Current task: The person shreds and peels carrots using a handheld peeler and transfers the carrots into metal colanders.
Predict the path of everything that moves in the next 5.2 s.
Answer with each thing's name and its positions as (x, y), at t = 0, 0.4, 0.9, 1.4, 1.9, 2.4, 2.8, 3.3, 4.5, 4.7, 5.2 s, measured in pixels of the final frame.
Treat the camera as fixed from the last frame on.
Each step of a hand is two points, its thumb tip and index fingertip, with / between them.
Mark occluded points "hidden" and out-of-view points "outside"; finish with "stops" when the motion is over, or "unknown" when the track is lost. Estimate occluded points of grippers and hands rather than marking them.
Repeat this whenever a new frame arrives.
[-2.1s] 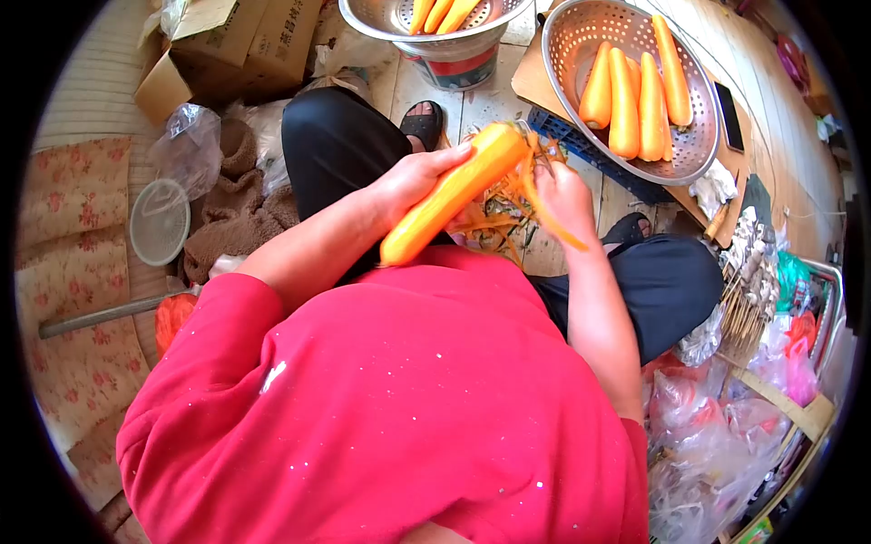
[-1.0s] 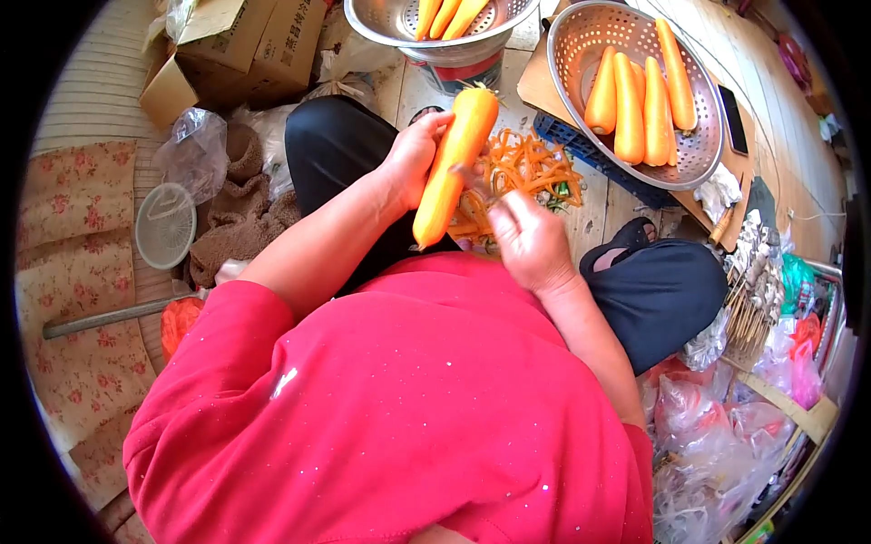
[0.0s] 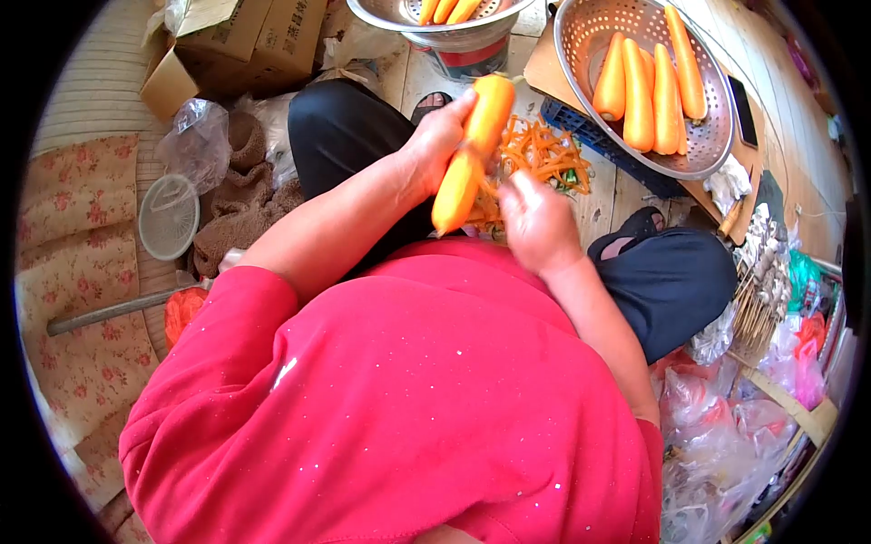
large carrot with thin root tip: (474, 152) (463, 144) (476, 180) (468, 137) (457, 157) (469, 184) (471, 137) (465, 166) (476, 177) (450, 179) (469, 146)
metal handheld peeler: (485, 167) (546, 135) (552, 119) (464, 185) (533, 128) (557, 129) (471, 178) (545, 124) (540, 130) (558, 133) (476, 177)
left hand: (464, 87)/(494, 118) (464, 78)/(497, 109) (500, 123)/(515, 165) (465, 79)/(492, 105) (469, 96)/(499, 126) (497, 122)/(511, 161) (461, 77)/(491, 103) (481, 99)/(511, 134) (499, 104)/(518, 142) (486, 117)/(498, 160) (467, 80)/(493, 106)
right hand: (502, 190)/(514, 195) (547, 157)/(549, 168) (560, 146)/(565, 158) (484, 210)/(497, 210) (540, 156)/(539, 149) (559, 152)/(563, 163) (490, 204)/(503, 207) (550, 154)/(552, 162) (543, 160)/(543, 163) (559, 156)/(559, 165) (491, 200)/(492, 187)

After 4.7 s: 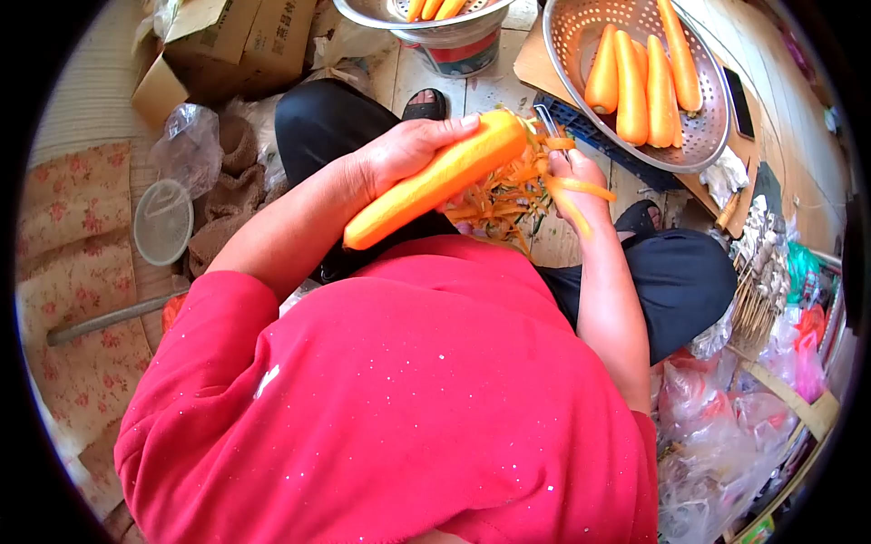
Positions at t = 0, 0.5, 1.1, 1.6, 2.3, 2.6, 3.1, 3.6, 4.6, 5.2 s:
large carrot with thin root tip: (438, 178) (458, 144) (456, 147) (455, 184) (437, 186) (441, 183) (433, 185) (436, 189) (438, 193) (440, 181)
metal handheld peeler: (550, 128) (465, 175) (477, 164) (544, 129) (495, 138) (494, 139) (512, 140) (511, 141) (528, 135) (530, 138)
left hand: (473, 114)/(487, 158) (454, 77)/(482, 103) (451, 72)/(479, 99) (493, 120)/(499, 162) (486, 164)/(486, 151) (488, 162)/(488, 151) (481, 170)/(481, 147) (483, 178)/(484, 149) (483, 188)/(490, 156) (483, 161)/(486, 142)
right hand: (551, 152)/(552, 161) (480, 199)/(482, 185) (494, 190)/(496, 186) (544, 149)/(548, 157) (513, 166)/(517, 163) (513, 168)/(517, 163) (523, 161)/(525, 162) (517, 165)/(525, 175) (529, 157)/(534, 167) (531, 163)/(537, 175)

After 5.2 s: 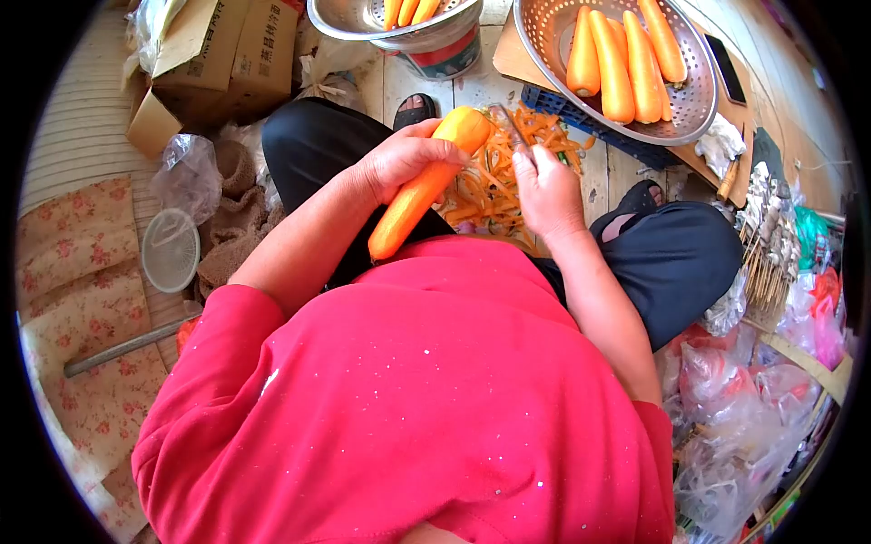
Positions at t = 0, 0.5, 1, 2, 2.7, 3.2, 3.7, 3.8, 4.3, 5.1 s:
large carrot with thin root tip: (427, 182) (426, 185) (434, 191) (434, 191) (440, 138) (443, 137) (442, 184) (445, 182) (446, 161) (441, 150)
metal handheld peeler: (513, 129) (489, 134) (508, 135) (497, 128) (444, 172) (424, 196) (519, 115) (540, 111) (452, 174) (434, 203)
left hand: (465, 157)/(470, 139) (458, 146)/(469, 164) (465, 161)/(478, 166) (465, 165)/(475, 160) (425, 74)/(468, 95) (420, 75)/(463, 94) (454, 117)/(478, 141) (455, 115)/(484, 142) (432, 90)/(469, 111) (418, 89)/(456, 104)
right hand: (517, 153)/(525, 165) (504, 156)/(514, 162) (516, 157)/(525, 166) (517, 155)/(526, 162) (466, 195)/(479, 195) (452, 210)/(468, 208) (529, 137)/(540, 146) (542, 135)/(549, 143) (467, 196)/(484, 198) (459, 217)/(474, 215)

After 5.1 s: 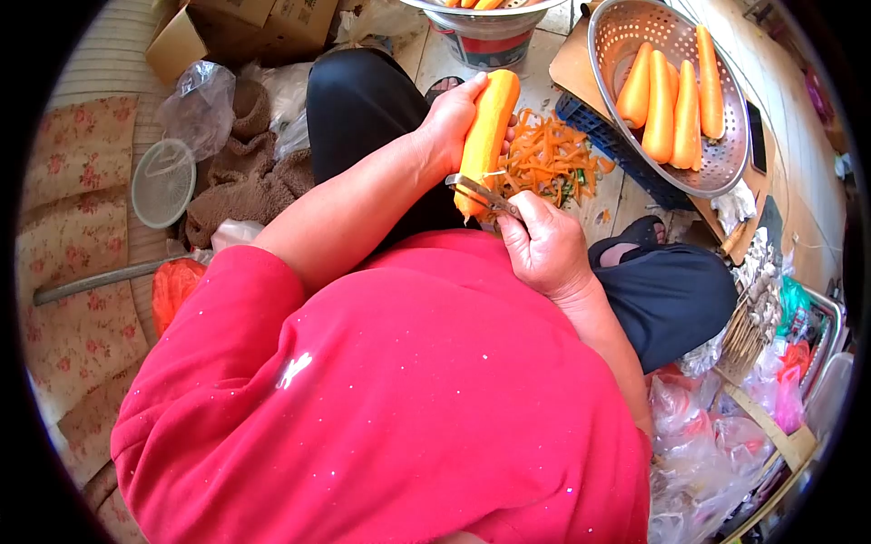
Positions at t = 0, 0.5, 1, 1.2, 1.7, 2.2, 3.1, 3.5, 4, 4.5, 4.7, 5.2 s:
large carrot with thin root tip: (486, 141) (477, 168) (469, 172) (470, 174) (457, 164) (454, 163) (452, 109) outside outside stops
large blunt-tipped carrot: (660, 107) (660, 107) (660, 107) (660, 107) (660, 107) (660, 107) (660, 107) (660, 107) (660, 107) (660, 114) (667, 115) (658, 25)
metal handheld peeler: (480, 194) (563, 133) (545, 145) (587, 147) (575, 133) (572, 129) (572, 155) (521, 175) (522, 169) (534, 176) (537, 177) (543, 172)
left hand: (481, 75)/(513, 101) (518, 101)/(534, 145) (541, 151)/(536, 141) (532, 163)/(537, 148) (520, 134)/(518, 149) (510, 122)/(523, 151) (520, 64)/(518, 77) outside outside (649, 122)/(674, 121) (653, 121)/(676, 121) (677, 14)/(681, 3)
right hand: (502, 215)/(517, 217) (563, 152)/(569, 161) (553, 172)/(558, 179) (585, 164)/(586, 176) (575, 157)/(577, 168) (568, 155)/(572, 165) (567, 177)/(568, 173) (531, 203)/(539, 200) (539, 196)/(547, 197) (549, 208)/(556, 201) (551, 206)/(558, 201) (558, 206)/(562, 203)

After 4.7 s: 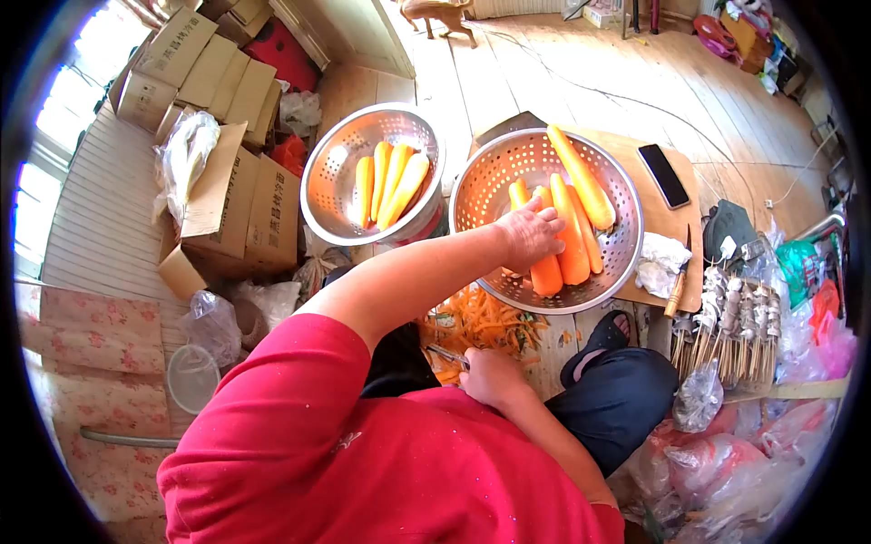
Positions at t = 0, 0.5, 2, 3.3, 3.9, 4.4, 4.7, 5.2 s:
large blunt-tipped carrot: (543, 246) (464, 206) (392, 383) (414, 330) (406, 330) (411, 377) (408, 340) (407, 376)
metal handheld peeler: (448, 356) (448, 353) (482, 311) (409, 369) (409, 366) (477, 318) (418, 354) (478, 313)
left hand: (526, 264)/(549, 249) (453, 202)/(468, 172) (394, 350)/(418, 366) (401, 297)/(427, 313) (389, 295)/(416, 313) (413, 340)/(437, 359) (395, 299)/(423, 314) (416, 336)/(436, 361)
right hand: (464, 374)/(473, 366) (467, 374)/(474, 368) (487, 332)/(491, 337) (424, 386)/(434, 385) (425, 383)/(436, 384) (484, 339)/(489, 340) (432, 375)/(440, 374) (482, 330)/(489, 336)

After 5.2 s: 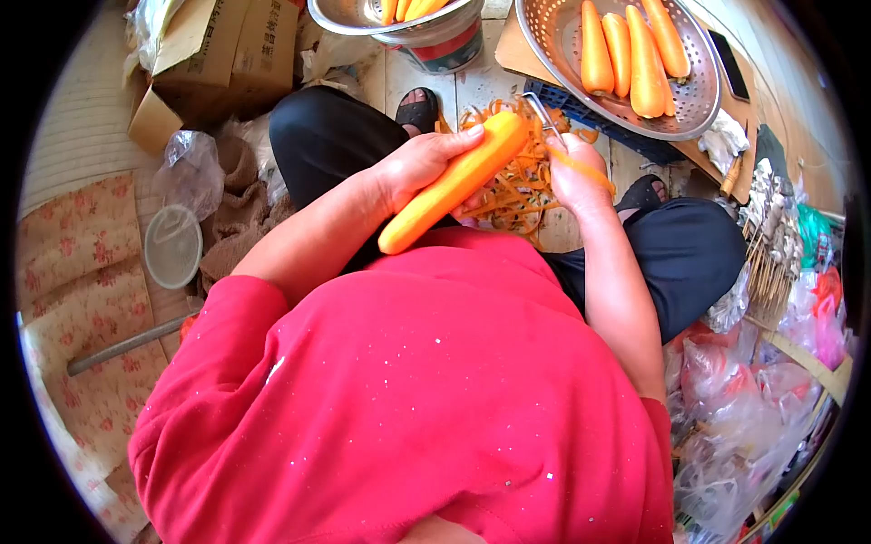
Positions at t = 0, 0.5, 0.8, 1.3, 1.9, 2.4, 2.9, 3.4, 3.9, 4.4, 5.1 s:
large blunt-tipped carrot: (453, 181) (452, 132) (452, 175) (465, 152) (454, 126) (451, 147) (465, 179) (462, 119) (453, 138) (466, 175) (460, 117)
metal handheld peeler: (543, 117) (466, 155) (537, 108) (507, 128) (454, 174) (523, 115) (539, 113) (458, 169) (518, 119) (547, 106) (433, 178)
left hand: (476, 122)/(495, 162) (446, 76)/(477, 105) (471, 113)/(499, 150) (470, 86)/(492, 118) (443, 65)/(473, 91) (452, 72)/(488, 98) (491, 113)/(510, 144) (449, 57)/(478, 79) (458, 74)/(487, 99) (488, 98)/(511, 132) (456, 56)/(486, 91)
right hand: (549, 137)/(552, 150) (490, 182)/(502, 184) (546, 137)/(551, 147) (515, 155)/(522, 164) (480, 191)/(496, 194) (533, 143)/(536, 153) (549, 135)/(551, 148) (483, 189)/(496, 191) (525, 146)/(529, 156) (557, 130)/(558, 142) (472, 198)/(480, 190)

